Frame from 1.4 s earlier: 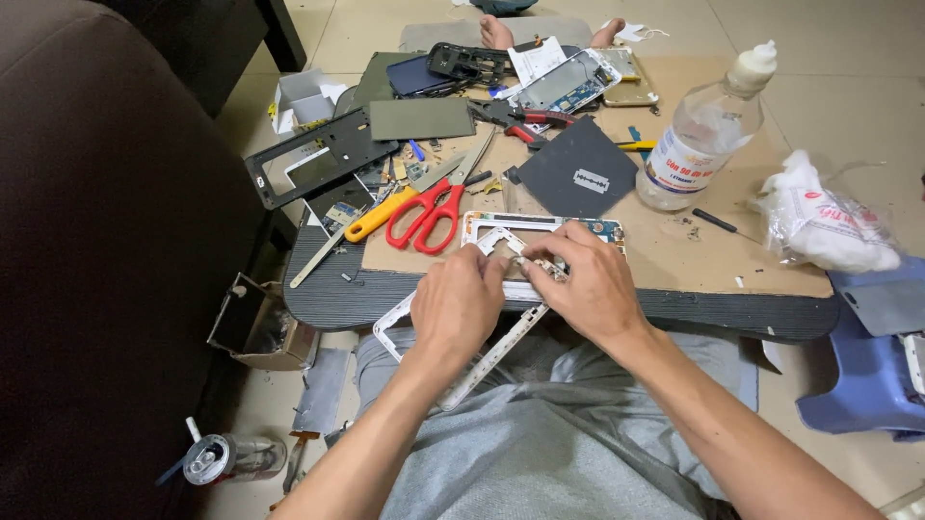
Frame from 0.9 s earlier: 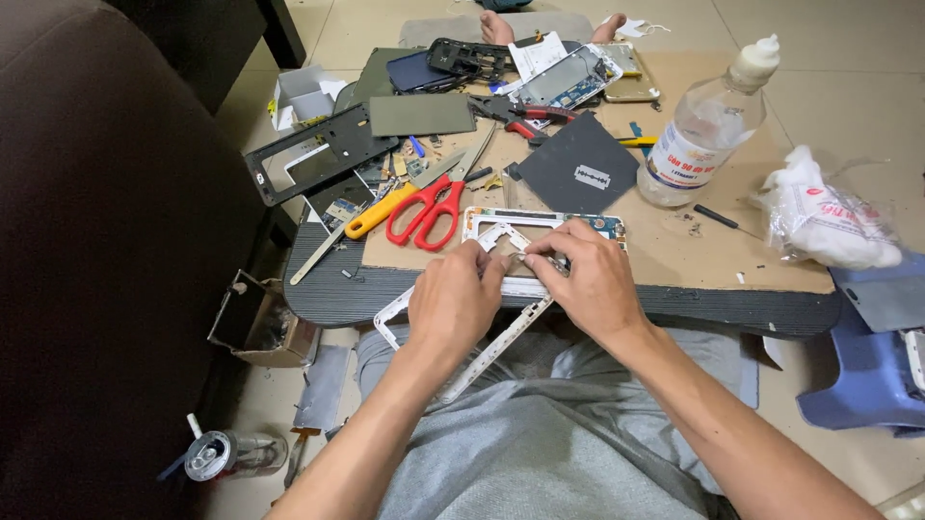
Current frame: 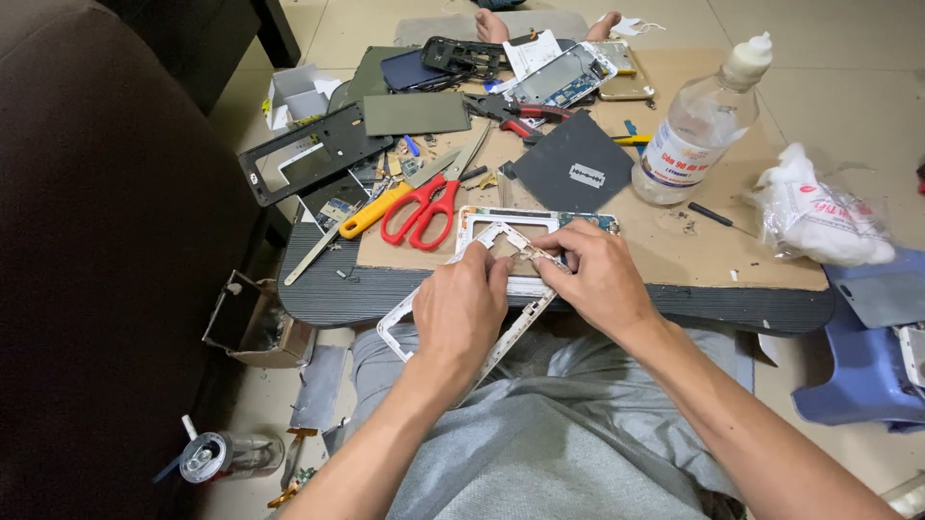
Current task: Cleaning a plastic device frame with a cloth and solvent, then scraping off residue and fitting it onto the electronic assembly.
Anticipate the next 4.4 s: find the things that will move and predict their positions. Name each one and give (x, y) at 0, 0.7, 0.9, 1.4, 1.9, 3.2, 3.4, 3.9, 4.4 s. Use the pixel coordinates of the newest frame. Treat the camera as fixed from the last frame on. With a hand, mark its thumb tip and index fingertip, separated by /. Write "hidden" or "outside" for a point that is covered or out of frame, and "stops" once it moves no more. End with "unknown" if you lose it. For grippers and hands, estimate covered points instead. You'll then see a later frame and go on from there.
left hand: (504, 263)/(490, 277) (506, 262)/(488, 273) (509, 264)/(491, 268) (503, 262)/(484, 265) (514, 265)/(496, 264) (506, 265)/(506, 262) (499, 265)/(498, 262) stops

